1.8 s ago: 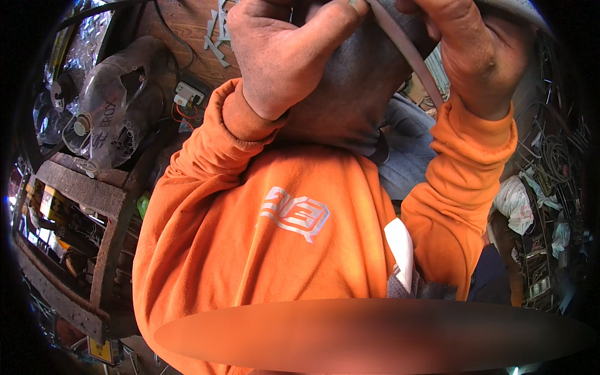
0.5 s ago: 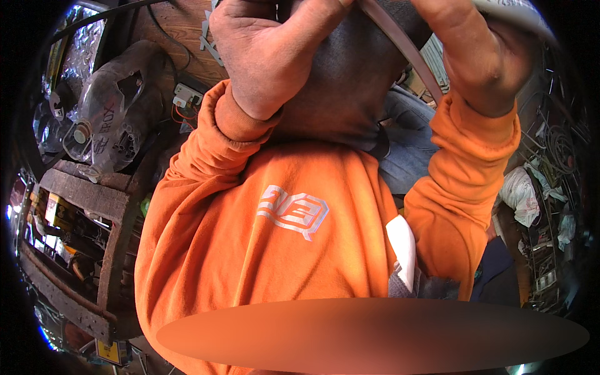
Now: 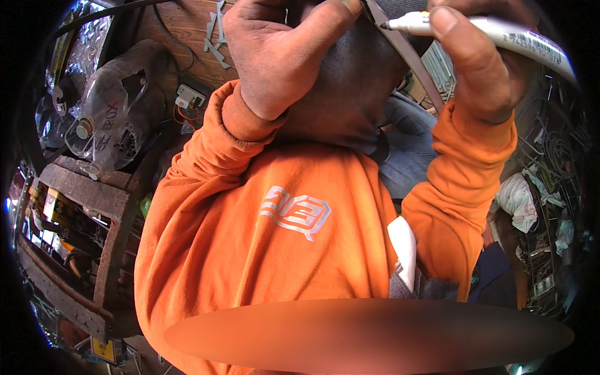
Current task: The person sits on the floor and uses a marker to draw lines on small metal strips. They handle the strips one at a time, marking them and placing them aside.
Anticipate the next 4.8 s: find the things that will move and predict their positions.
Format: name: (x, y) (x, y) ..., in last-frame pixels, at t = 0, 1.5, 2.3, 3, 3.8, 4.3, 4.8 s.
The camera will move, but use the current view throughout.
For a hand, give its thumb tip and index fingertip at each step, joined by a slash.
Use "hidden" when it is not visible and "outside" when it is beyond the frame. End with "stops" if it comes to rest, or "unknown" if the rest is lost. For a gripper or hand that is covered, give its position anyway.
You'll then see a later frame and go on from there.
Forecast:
white marker with blue label: (497, 33) (471, 76) (428, 41) (425, 57) (420, 48) (415, 46) (413, 43)
long grey metal strip with zigzag lines: (405, 51) (368, 12) outside outside outside hidden hidden
left hand: (343, 6)/(331, 7) (347, 9)/(339, 10) (346, 10)/(340, 13) outside/(336, 5) outside outside outside
right hand: (432, 14)/(452, 14) (389, 14)/outside outside outside outside outside outside

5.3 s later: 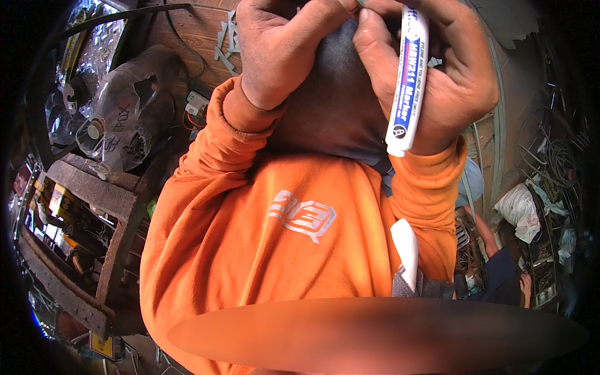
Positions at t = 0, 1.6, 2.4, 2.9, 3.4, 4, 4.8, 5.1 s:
white marker with blue label: (411, 66) (419, 60) (420, 60) (419, 59) (448, 94) (370, 74) (372, 67) (370, 64)
long grey metal strip with zigzag lines: hidden outside outside outside (379, 43) (324, 10) outside outside
left hand: (336, 2)/outside (354, 7)/(356, 5) (351, 9)/(357, 1) (357, 9)/(357, 4) (332, 9)/(321, 29) (300, 19)/(310, 17) (319, 15)/(327, 11) (318, 11)/(326, 9)
right hand: (373, 7)/outside (383, 20)/outside (385, 20)/outside (385, 24)/outside (417, 58)/(445, 38) (351, 35)/(369, 12) (337, 18)/outside (337, 18)/outside

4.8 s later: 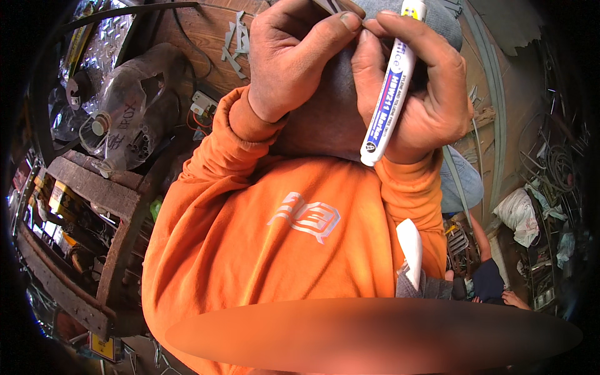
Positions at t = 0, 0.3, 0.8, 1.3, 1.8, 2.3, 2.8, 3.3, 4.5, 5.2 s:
white marker with blue label: (396, 75) (395, 73) (389, 77) (387, 77) (391, 78) (390, 82) (385, 76) (387, 75) (386, 75) (459, 118)
long grey metal strip with zigzag lines: (345, 7) (345, 6) (348, 18) (342, 16) (344, 19) (347, 20) (341, 18) (340, 18) (342, 22) (387, 64)
left hand: (341, 22)/(348, 18) (340, 17)/(348, 16) outside outside/(340, 2) (335, 5)/(338, 5) (337, 6)/(350, 7) outside (330, 1)/outside (346, 12)/(351, 13) (332, 5)/outside
right hand: (364, 27)/(392, 8) (365, 27)/(386, 12) (368, 23)/(386, 3) (368, 34)/(385, 10) (370, 34)/(394, 17) (373, 33)/(397, 15) (366, 29)/(388, 5) (364, 29)/(392, 6) (366, 26)/(392, 1) (417, 68)/(446, 49)

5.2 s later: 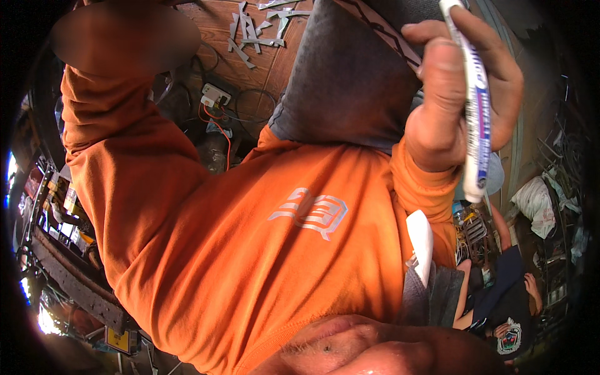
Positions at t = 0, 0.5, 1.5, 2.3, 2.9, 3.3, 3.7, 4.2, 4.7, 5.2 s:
white marker with blue label: (476, 98) (425, 85) (468, 162) (450, 136) (445, 130) (443, 131) (444, 132) (452, 134) (455, 95) (429, 68)
long grey metal strip with zigzag lines: (394, 41) (377, 20) (441, 99) (403, 29) (417, 52) (417, 53) (416, 52) (420, 63) (416, 44) outside
small dark bent metal template piece: hidden hidden hidden outside outside outside outside outside (345, 16) (380, 13)
right hand: (426, 43)/(456, 23) (374, 18)/outside (456, 128)/(476, 128) (439, 98)/(459, 95) (432, 97)/(451, 91) (430, 98)/(449, 93) (432, 97)/(453, 92) (435, 102)/(458, 92) (423, 69)/(450, 44) (394, 36)/(405, 7)

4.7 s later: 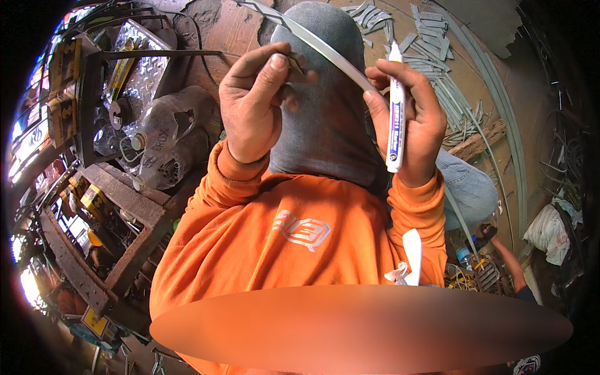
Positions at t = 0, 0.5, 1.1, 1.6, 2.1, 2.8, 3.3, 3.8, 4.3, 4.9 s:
white marker with blue label: (397, 108) (349, 85) (351, 78) (343, 77) (344, 67) (335, 71) (330, 71) (343, 58) (349, 58) (350, 60)
long grey metal strip with zigzag lines: (354, 75) (320, 23) (315, 40) (315, 35) (329, 24) (318, 35) (319, 36) (324, 28) (329, 21) (329, 20)
small dark bent metal template piece: (294, 64) (315, 57) (290, 22) (318, 38) hidden hidden hidden hidden hidden hidden
left hand: (270, 60)/(285, 46) (301, 62)/(302, 45) (284, 37)/(287, 32) (308, 45)/(304, 49) (317, 28)/(318, 27) (309, 42)/(310, 42) (312, 45)/(312, 40) (317, 23)/(323, 23) (320, 31)/(327, 33) (320, 29)/(327, 27)
right hand: (368, 94)/(377, 66) (326, 70)/(317, 48) (331, 49)/(327, 31) (321, 50)/(324, 26) (323, 25)/(328, 11) (327, 37)/(325, 27) (320, 38)/(322, 25) (328, 28)/(336, 7) (325, 28)/(341, 5) (321, 27)/(344, 2)

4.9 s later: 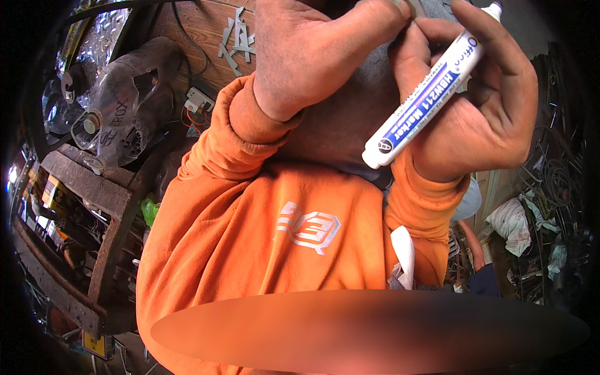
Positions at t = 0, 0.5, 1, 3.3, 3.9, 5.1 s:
white marker with blue label: (436, 86) (435, 86) (434, 85) (426, 81) (543, 119) (440, 96)
long grey metal strip with zigzag lines: (418, 9) (418, 10) (416, 10) (419, 13) (441, 89) (411, 8)
left hand: (394, 11)/(401, 11) (393, 8)/(400, 11) (390, 7)/(395, 10) (387, 4)/(391, 7) (384, 1)/(389, 4) (375, 7)/(392, 14)
right hand: (402, 13)/(470, 14) (405, 16)/(460, 11) (409, 17)/(462, 17) (422, 19)/(470, 12) (515, 73)/(519, 40) (410, 5)/(451, 2)

